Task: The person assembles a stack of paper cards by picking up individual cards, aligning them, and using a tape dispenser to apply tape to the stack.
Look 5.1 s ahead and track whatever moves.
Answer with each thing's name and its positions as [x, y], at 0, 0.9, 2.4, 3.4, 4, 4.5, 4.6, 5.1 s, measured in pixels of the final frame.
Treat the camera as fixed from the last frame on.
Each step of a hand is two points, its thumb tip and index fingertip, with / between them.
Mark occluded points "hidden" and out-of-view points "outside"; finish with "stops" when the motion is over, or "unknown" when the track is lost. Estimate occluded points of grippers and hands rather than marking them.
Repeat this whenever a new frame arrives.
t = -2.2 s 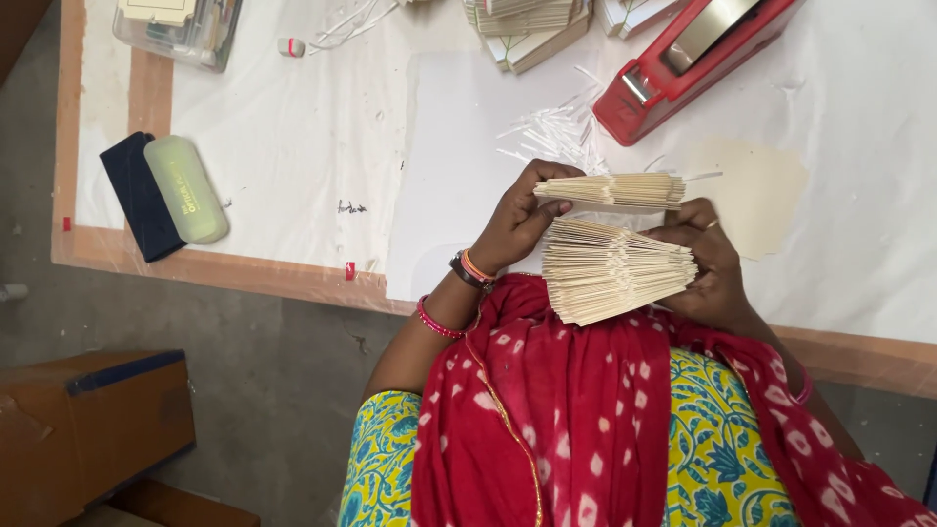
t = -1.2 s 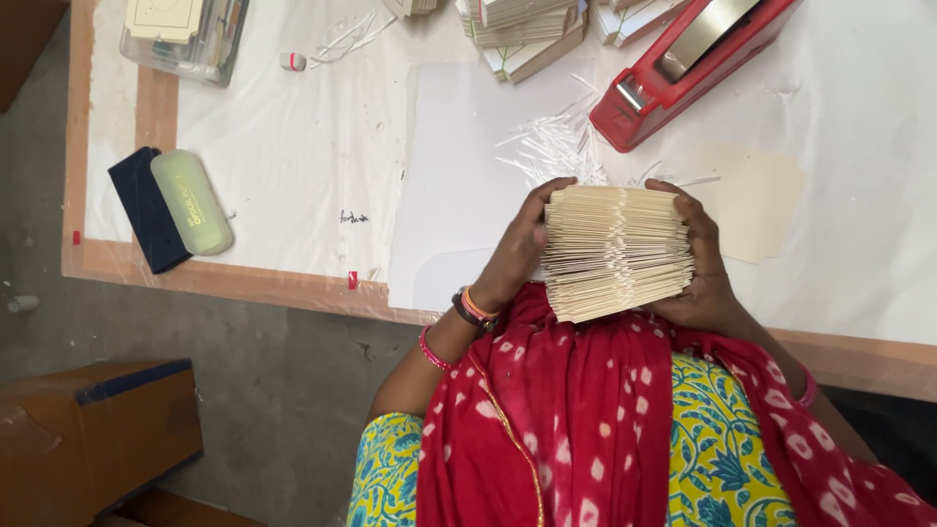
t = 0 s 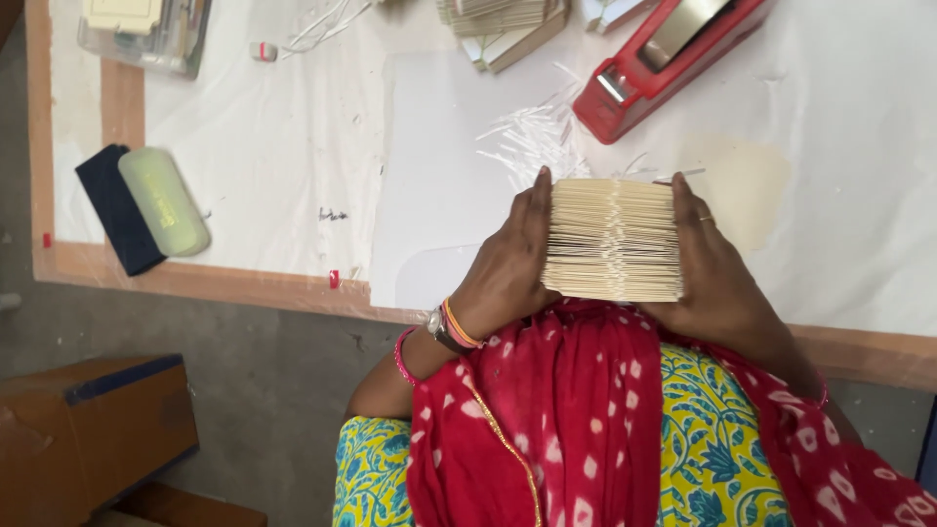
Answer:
stack of cream paper cards: [613, 240] [612, 238] [614, 246] [609, 251] [606, 245] [604, 239] [607, 247] [616, 261]
left hand: [565, 280]/[538, 168] [553, 275]/[551, 170] [560, 284]/[583, 196] [543, 277]/[533, 178] [538, 285]/[528, 182] [537, 282]/[527, 183] [544, 286]/[532, 188] [566, 290]/[554, 206]
right hand: [632, 294]/[682, 168] [630, 296]/[683, 170] [714, 224]/[669, 177] [648, 313]/[673, 182] [654, 298]/[664, 177] [642, 281]/[660, 187] [630, 282]/[660, 197] [631, 291]/[667, 216]

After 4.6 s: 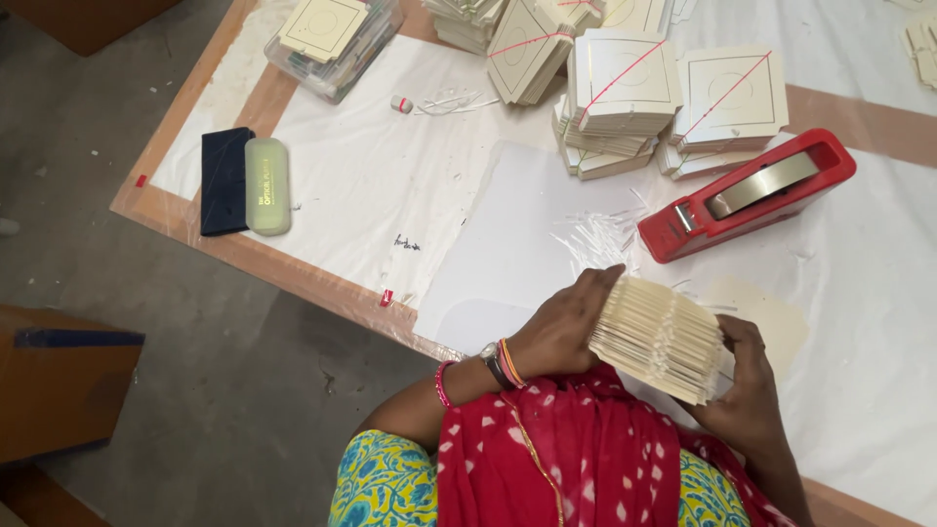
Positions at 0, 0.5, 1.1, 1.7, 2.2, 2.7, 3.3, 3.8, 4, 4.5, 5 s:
stack of cream paper cards: [659, 337] [662, 353] [606, 296] [619, 300] [621, 302] [612, 300] [610, 303] [613, 289] [619, 286] stops
left hand: [592, 351]/[620, 264] [613, 360]/[629, 286] [572, 318]/[583, 239] [581, 319]/[597, 246] [584, 321]/[598, 250] [583, 324]/[599, 256] [581, 326]/[601, 263] [582, 315]/[599, 242] [592, 326]/[594, 233] [604, 329]/[631, 281] [600, 324]/[605, 248]
right hand: [663, 378]/[714, 313] [661, 387]/[713, 331] [605, 334]/[652, 286] [608, 346]/[684, 273] [624, 366]/[693, 262] [605, 354]/[637, 243] [606, 348]/[626, 259] [601, 329]/[643, 244] [605, 326]/[648, 243] [595, 324]/[647, 232] [597, 327]/[645, 230]

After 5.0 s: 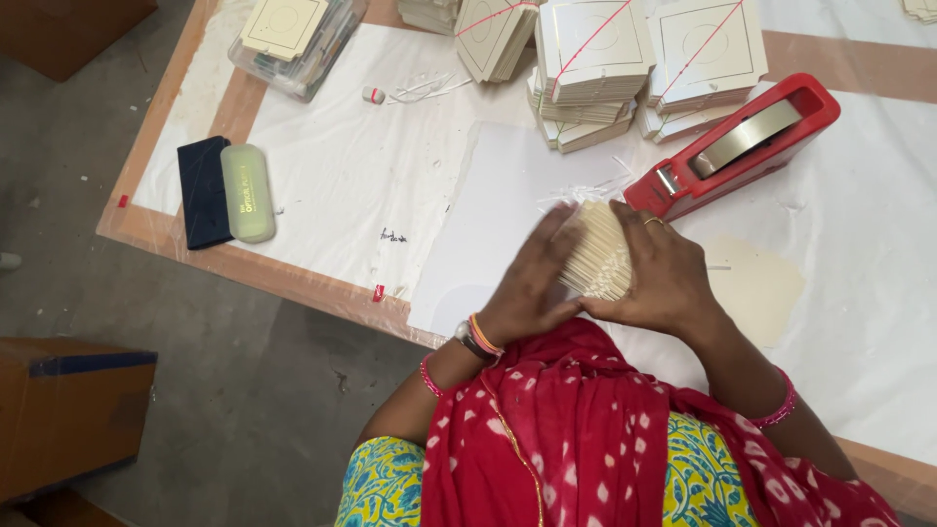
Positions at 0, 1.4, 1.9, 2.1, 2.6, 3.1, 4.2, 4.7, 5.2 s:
stack of cream paper cards: [602, 253] [614, 242] stops
left hand: [586, 300]/[580, 223] [599, 317]/[584, 254] [594, 312]/[571, 257] [590, 299]/[578, 253] [596, 305]/[592, 246] [619, 316]/[571, 229] [592, 325]/[577, 264] [595, 328]/[574, 274] [593, 330]/[574, 276]
right hand: [584, 303]/[621, 200] [591, 287]/[629, 192] [589, 299]/[630, 193] [591, 297]/[633, 192] [582, 291]/[627, 187] [584, 290]/[624, 189] [596, 293]/[642, 190] stops

